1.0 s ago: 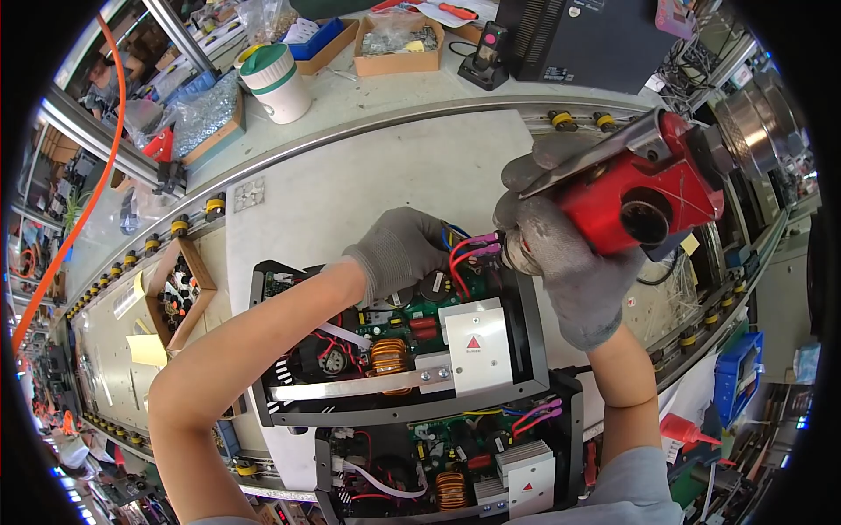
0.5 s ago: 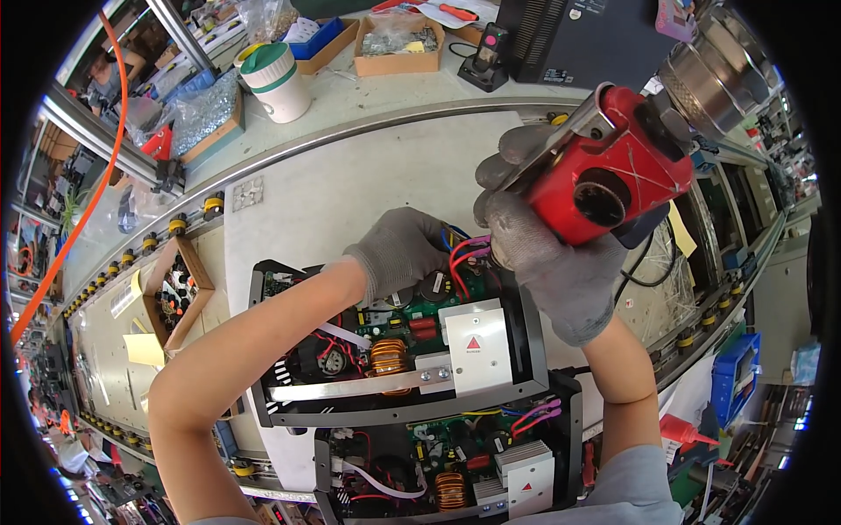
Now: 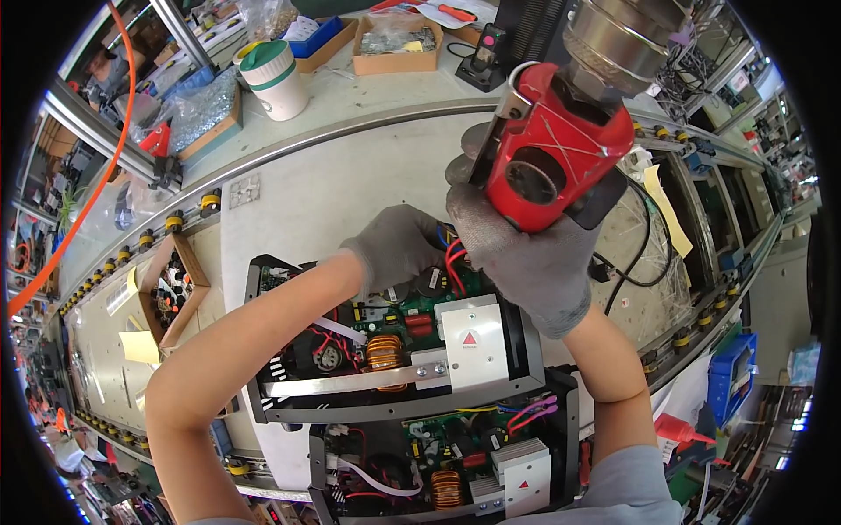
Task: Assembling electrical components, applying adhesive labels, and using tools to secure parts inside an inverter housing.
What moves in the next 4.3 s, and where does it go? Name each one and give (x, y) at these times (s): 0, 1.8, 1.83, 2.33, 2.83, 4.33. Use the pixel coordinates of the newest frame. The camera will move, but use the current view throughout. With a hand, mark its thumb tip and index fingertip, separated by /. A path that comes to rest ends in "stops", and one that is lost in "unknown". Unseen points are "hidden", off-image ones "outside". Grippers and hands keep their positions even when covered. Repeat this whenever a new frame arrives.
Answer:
red pneumatic screwdriver: (552, 151) (617, 96) (665, 94) (729, 509) outside outside
left hand: (444, 254)/(450, 253) (416, 225)/(423, 232) (410, 214)/(421, 222) (384, 418)/(423, 367) (440, 446)/(492, 442) (446, 491)/(464, 480)
right hand: (441, 193)/(488, 151) (526, 127)/(534, 80) (577, 96)/(570, 50) unknown

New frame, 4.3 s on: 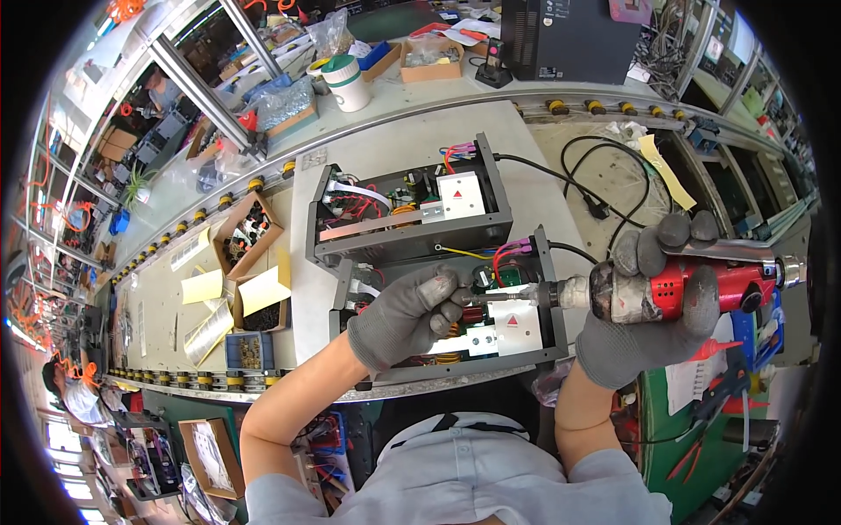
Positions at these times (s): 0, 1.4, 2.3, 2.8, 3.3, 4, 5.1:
red pneumatic screwdriver: (681, 290) (664, 303) (676, 256) (659, 237) (657, 241) (625, 215) (568, 184)
yellow-green ground wire: (463, 252) (463, 252) (483, 260) (498, 243) (499, 239) (498, 242) hidden
left hand: (444, 272)/(463, 287) (453, 268)/(470, 294) (461, 268)/(458, 263) (494, 254)/(495, 253) (491, 248)/(495, 242) (496, 263)/(493, 258) (481, 269)/(478, 261)
right hand: (708, 289)/(701, 223) (670, 302)/(686, 229) (688, 261)/(699, 202) (660, 233)/(663, 183) (650, 240)/(656, 191) (600, 212)/(588, 176) (517, 211)/(534, 172)

